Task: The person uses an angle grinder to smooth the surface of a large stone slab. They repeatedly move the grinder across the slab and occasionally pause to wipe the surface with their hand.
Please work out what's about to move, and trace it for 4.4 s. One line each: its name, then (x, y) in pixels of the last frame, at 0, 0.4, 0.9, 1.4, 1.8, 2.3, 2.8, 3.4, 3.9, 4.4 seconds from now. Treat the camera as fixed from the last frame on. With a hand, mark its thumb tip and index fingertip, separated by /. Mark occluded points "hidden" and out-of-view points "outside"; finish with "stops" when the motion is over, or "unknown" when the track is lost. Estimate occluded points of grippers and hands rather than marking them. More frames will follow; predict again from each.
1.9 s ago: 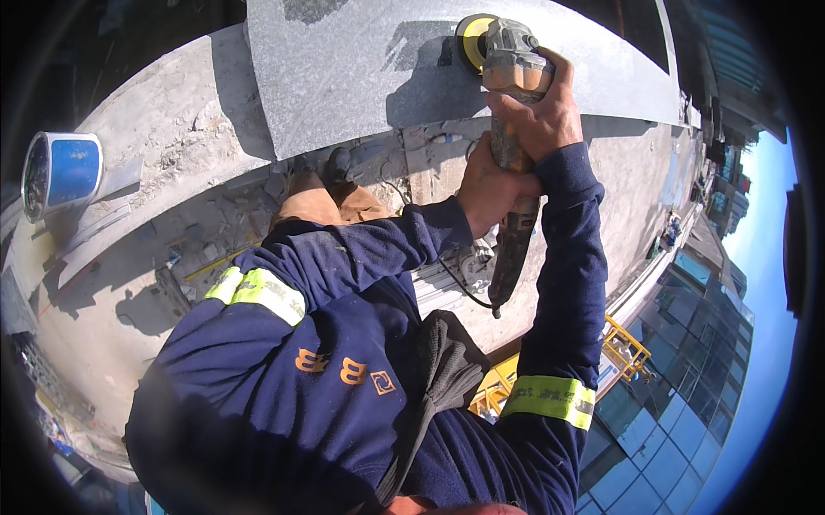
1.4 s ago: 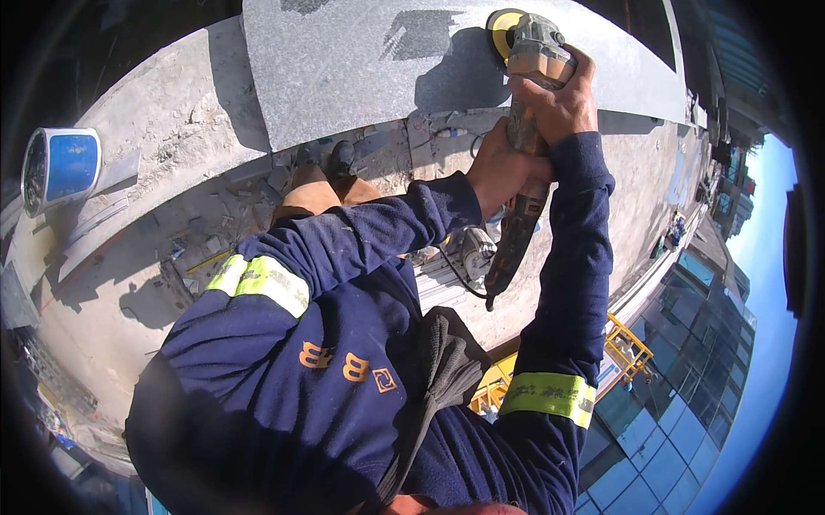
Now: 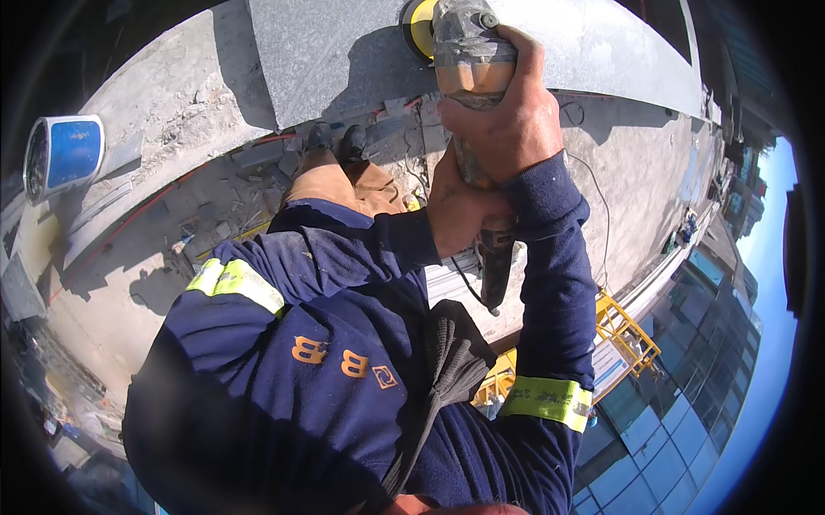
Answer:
angle grinder with yellow disc: (478, 122) (512, 122) (518, 136) (515, 128) (455, 125) (461, 126) (462, 121) (462, 123) (456, 127) (481, 124)
left hand: (514, 197)/(500, 136) (532, 187)/(523, 132) (533, 200)/(526, 141) (533, 191)/(531, 136) (496, 209)/(483, 144) (497, 210)/(486, 146) (502, 204)/(485, 143) (510, 208)/(490, 141) (494, 208)/(481, 148) (521, 199)/(509, 139)
right hand: (455, 101)/(509, 35) (482, 85)/(546, 38) (494, 99)/(558, 55) (493, 88)/(555, 42) (436, 107)/(494, 39) (439, 108)/(500, 41) (439, 103)/(500, 37) (443, 109)/(497, 37) (439, 107)/(494, 38) (470, 96)/(528, 43)

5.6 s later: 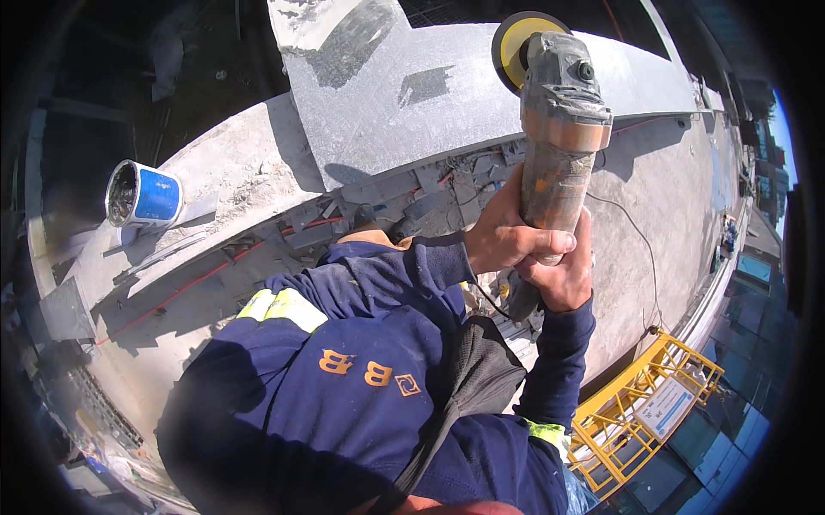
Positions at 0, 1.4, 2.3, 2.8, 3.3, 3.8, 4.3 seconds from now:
angle grinder with yellow disc: (558, 161) (515, 196) (498, 185) (493, 177) (499, 162) (493, 159) (492, 155)
left hand: (569, 241)/(558, 170) (499, 239)/(492, 224) (526, 215)/(530, 162) (521, 189)/(523, 170) (520, 170)/(530, 151) (517, 163)/(529, 142) (513, 160)/(527, 135)
right hand: (517, 255)/(560, 196) (490, 247)/(527, 195) (482, 251)/(521, 212) (471, 231)/(511, 201) (473, 209)/(520, 187) (476, 200)/(513, 180) (478, 207)/(513, 180)

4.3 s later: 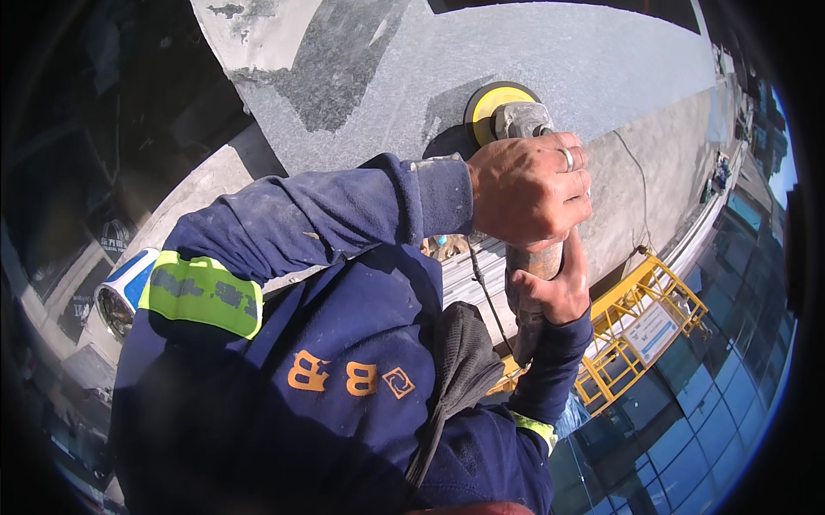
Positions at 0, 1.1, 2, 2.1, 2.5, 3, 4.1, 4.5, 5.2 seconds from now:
angle grinder with yellow disc: (528, 203) (517, 220) (501, 228) (506, 225) (497, 230) (511, 221) (523, 223) (543, 204) (511, 222)
left hand: (553, 221)/(575, 203) (546, 236)/(566, 217) (525, 244)/(544, 227) (530, 244)/(549, 225) (530, 248)/(545, 228) (528, 249)/(548, 228) (547, 241)/(569, 223) (567, 215)/(582, 204) (543, 245)/(555, 227)
right hand: (513, 277)/(542, 211) (509, 292)/(533, 223) (493, 306)/(520, 228) (494, 300)/(523, 224) (491, 305)/(518, 233) (493, 299)/(525, 229) (508, 294)/(533, 235) (524, 271)/(549, 219) (502, 298)/(525, 241)

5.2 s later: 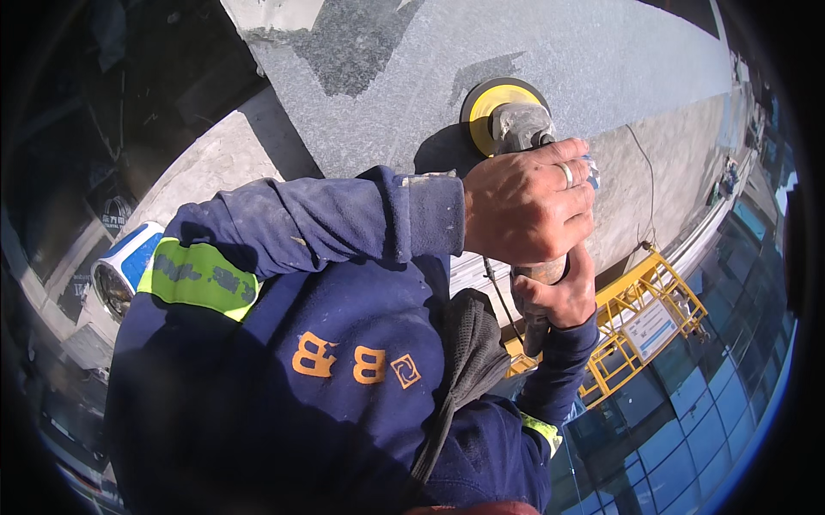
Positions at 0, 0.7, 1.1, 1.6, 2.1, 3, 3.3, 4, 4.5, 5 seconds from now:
angle grinder with yellow disc: (532, 203) (552, 204) (552, 202) (531, 198) (564, 178) (568, 171) (535, 185) (556, 179) (549, 174) (543, 176)
left hand: (565, 229)/(578, 211) (578, 228)/(588, 213) (577, 230)/(590, 212) (559, 221)/(573, 204) (591, 195)/(601, 181) (592, 189)/(605, 174) (568, 209)/(580, 192) (582, 198)/(595, 183) (578, 196)/(592, 179) (572, 201)/(586, 184)
right hand: (520, 281)/(543, 224) (532, 274)/(555, 227) (531, 277)/(556, 225) (518, 280)/(536, 219) (546, 247)/(567, 198) (552, 237)/(573, 191) (524, 265)/(543, 210) (538, 251)/(559, 200) (533, 249)/(556, 199) (529, 257)/(549, 204)

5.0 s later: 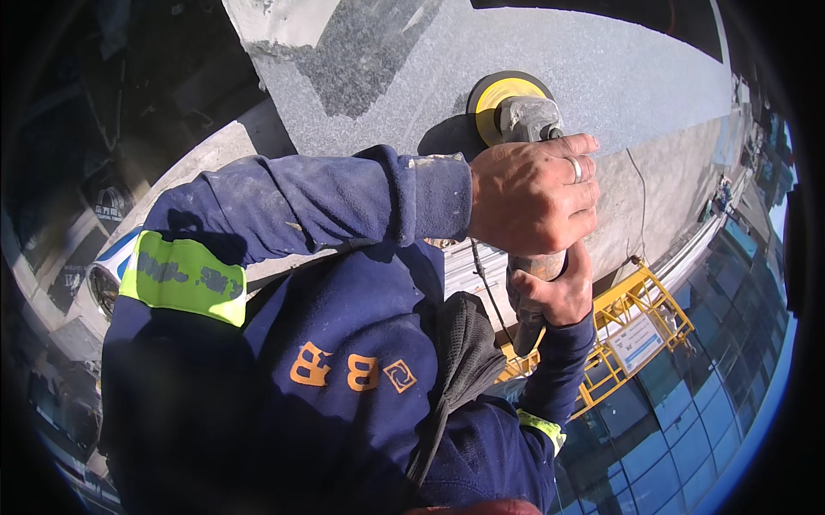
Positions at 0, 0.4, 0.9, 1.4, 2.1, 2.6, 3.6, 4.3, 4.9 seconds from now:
angle grinder with yellow disc: (535, 198) (553, 196) (531, 204) (539, 200) (527, 206) (545, 208) (582, 191) (570, 190) (570, 180)
left hand: (562, 225)/(576, 209) (578, 216)/(590, 202) (562, 227)/(572, 211) (565, 224)/(576, 212) (557, 234)/(571, 216) (567, 234)/(576, 221) (600, 226)/(608, 203) (593, 227)/(597, 206) (600, 211)/(605, 193)
right hand: (516, 275)/(539, 224) (532, 263)/(557, 216) (516, 278)/(537, 228) (517, 275)/(543, 225) (506, 282)/(532, 228) (515, 280)/(543, 234) (559, 248)/(577, 213) (549, 253)/(565, 214) (557, 244)/(574, 203)

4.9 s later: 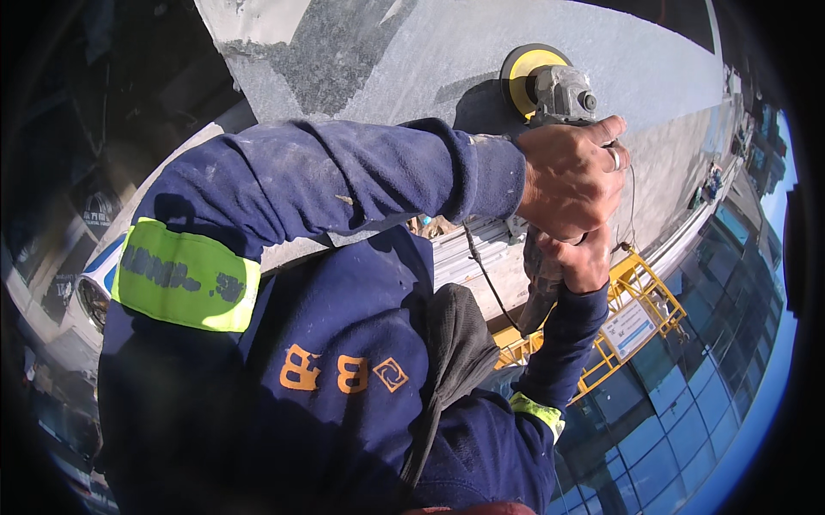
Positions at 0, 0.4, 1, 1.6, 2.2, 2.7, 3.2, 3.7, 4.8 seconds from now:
angle grinder with yellow disc: (557, 173) (566, 163) (562, 165) (527, 184) (533, 184) (535, 179) (541, 176) (543, 179) (540, 186)
left hand: (588, 204)/(593, 185) (594, 198)/(597, 179) (589, 206)/(592, 184) (561, 223)/(570, 198) (567, 221)/(573, 198) (565, 215)/(573, 198) (571, 211)/(580, 197) (575, 209)/(582, 194) (568, 220)/(583, 204)
right hand: (544, 238)/(561, 195) (544, 228)/(565, 187) (538, 234)/(558, 192) (515, 259)/(534, 211) (516, 254)/(537, 205) (512, 245)/(541, 200) (517, 240)/(547, 196) (520, 239)/(549, 196) (516, 249)/(547, 207)

